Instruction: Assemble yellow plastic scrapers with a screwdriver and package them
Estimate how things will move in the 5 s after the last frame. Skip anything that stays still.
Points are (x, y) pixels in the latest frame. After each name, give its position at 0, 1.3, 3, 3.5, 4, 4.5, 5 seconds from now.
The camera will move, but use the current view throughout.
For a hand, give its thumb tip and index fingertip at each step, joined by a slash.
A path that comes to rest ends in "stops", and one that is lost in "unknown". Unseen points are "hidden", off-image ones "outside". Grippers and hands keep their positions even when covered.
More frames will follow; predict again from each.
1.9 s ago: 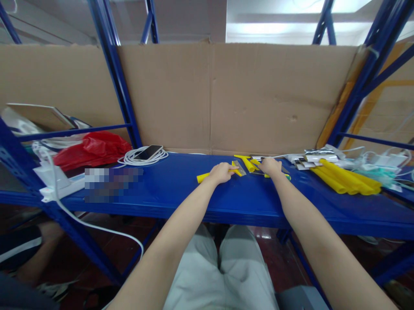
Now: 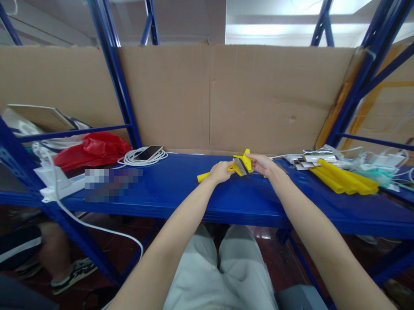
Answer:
small yellow clamp plate: (247, 153) (243, 171) stops
right hand: (244, 155)/(245, 157) (237, 164)/(244, 166) (264, 166)/(262, 165) (269, 168)/(263, 168) (266, 167)/(267, 166) (267, 171)/(269, 168) (257, 160)/(257, 163)

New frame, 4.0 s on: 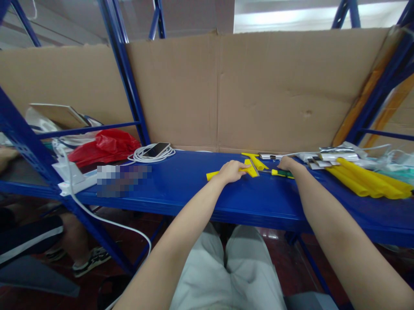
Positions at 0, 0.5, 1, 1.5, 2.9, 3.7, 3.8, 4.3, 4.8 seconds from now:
small yellow clamp plate: (251, 169) (251, 168) (251, 168) (251, 170) (251, 171) (246, 160) (246, 162) stops
left hand: (244, 173)/(249, 166) (245, 172)/(249, 165) (244, 173)/(248, 166) (244, 174)/(247, 168) (244, 173)/(249, 170) (241, 166)/(245, 158) (241, 167)/(243, 153) (239, 168)/(240, 157) (236, 167)/(239, 160)
right hand: (276, 165)/(277, 164) (277, 169)/(279, 166) (267, 157)/(267, 161) (250, 159)/(249, 162) (248, 161)/(248, 163) (245, 164)/(244, 161) (244, 164)/(244, 162) (242, 165)/(241, 164) (243, 162)/(242, 155)

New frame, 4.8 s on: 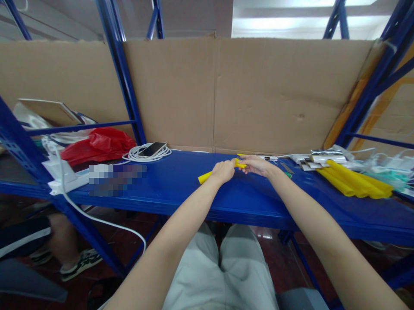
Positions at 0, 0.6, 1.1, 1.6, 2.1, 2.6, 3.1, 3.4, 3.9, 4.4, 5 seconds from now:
yellow plastic scraper: (223, 171) (222, 173) (222, 174) (223, 174) (223, 174) (223, 175) (223, 175) (222, 172) (229, 159) (225, 169) (225, 172)
left hand: (231, 167)/(235, 161) (233, 170)/(236, 167) (233, 172)/(236, 169) (233, 172)/(237, 170) (234, 173)/(237, 169) (234, 173)/(237, 169) (234, 173)/(238, 169) (233, 171)/(237, 167) (236, 158)/(239, 156) (235, 160)/(236, 158) (236, 162)/(237, 160)
right hand: (238, 163)/(237, 156) (245, 163)/(241, 160) (277, 165)/(275, 163) (280, 167)/(275, 162) (280, 166)/(276, 165) (279, 169)/(276, 168) (273, 165)/(275, 168) (268, 159)/(267, 160) (243, 150)/(248, 151) (238, 156)/(240, 156) (238, 158)/(241, 159)

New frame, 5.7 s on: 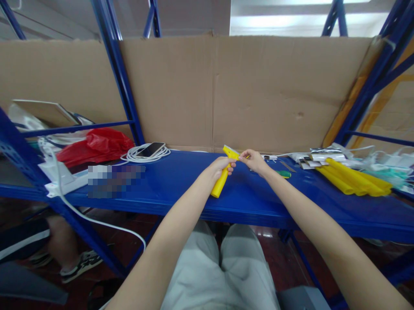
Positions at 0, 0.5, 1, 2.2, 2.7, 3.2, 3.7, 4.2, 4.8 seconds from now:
green and yellow screwdriver: (282, 174) (282, 174) (282, 174) (259, 157) (253, 161) (253, 162) (252, 161) (247, 156) (245, 156)
left hand: (236, 161)/(236, 159) (236, 160)/(237, 158) (233, 158)/(232, 156) (229, 164)/(230, 163) (231, 164)/(231, 164) (228, 167)/(229, 166) (229, 165)/(231, 166) (228, 159)/(229, 161) (225, 163)/(227, 162)
right hand: (238, 157)/(241, 158) (239, 154)/(238, 152) (238, 154)/(239, 156) (259, 160)/(259, 158) (254, 165)/(254, 162) (253, 165)/(253, 162) (251, 164)/(251, 161) (251, 155)/(252, 149) (246, 153)/(253, 152)

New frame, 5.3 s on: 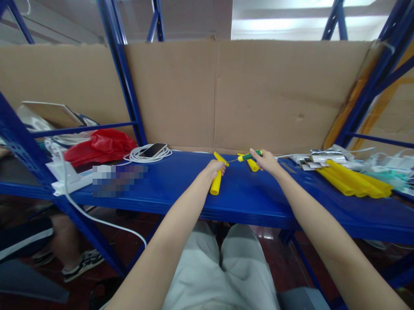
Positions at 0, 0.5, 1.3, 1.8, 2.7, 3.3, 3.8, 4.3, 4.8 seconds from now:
right hand: (248, 151)/(254, 155) (248, 149)/(254, 156) (249, 144)/(251, 150) (248, 145)/(253, 147) (252, 144)/(254, 146) (252, 145)/(258, 146) (253, 145)/(253, 146) (254, 144)/(254, 146) (252, 145)/(259, 150)

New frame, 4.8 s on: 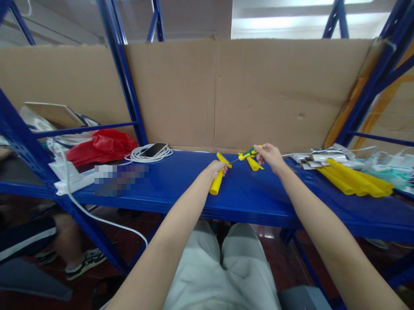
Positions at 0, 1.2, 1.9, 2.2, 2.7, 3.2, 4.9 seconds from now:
yellow plastic scraper: (219, 175) (219, 175) (219, 174) (220, 174) (221, 172) (228, 167) (231, 172)
green and yellow screwdriver: (246, 154) (246, 154) (249, 153) (246, 160) (241, 173) (246, 176) (246, 176)
left hand: (227, 165)/(230, 165) (228, 164)/(230, 165) (227, 164)/(229, 164) (228, 163)/(230, 163) (228, 164)/(229, 160) (236, 167)/(244, 159) (240, 171)/(247, 163)
right hand: (253, 144)/(259, 149) (252, 144)/(259, 150) (254, 141)/(261, 148) (251, 149)/(256, 152) (251, 178)/(251, 171) (252, 170)/(252, 169) unknown

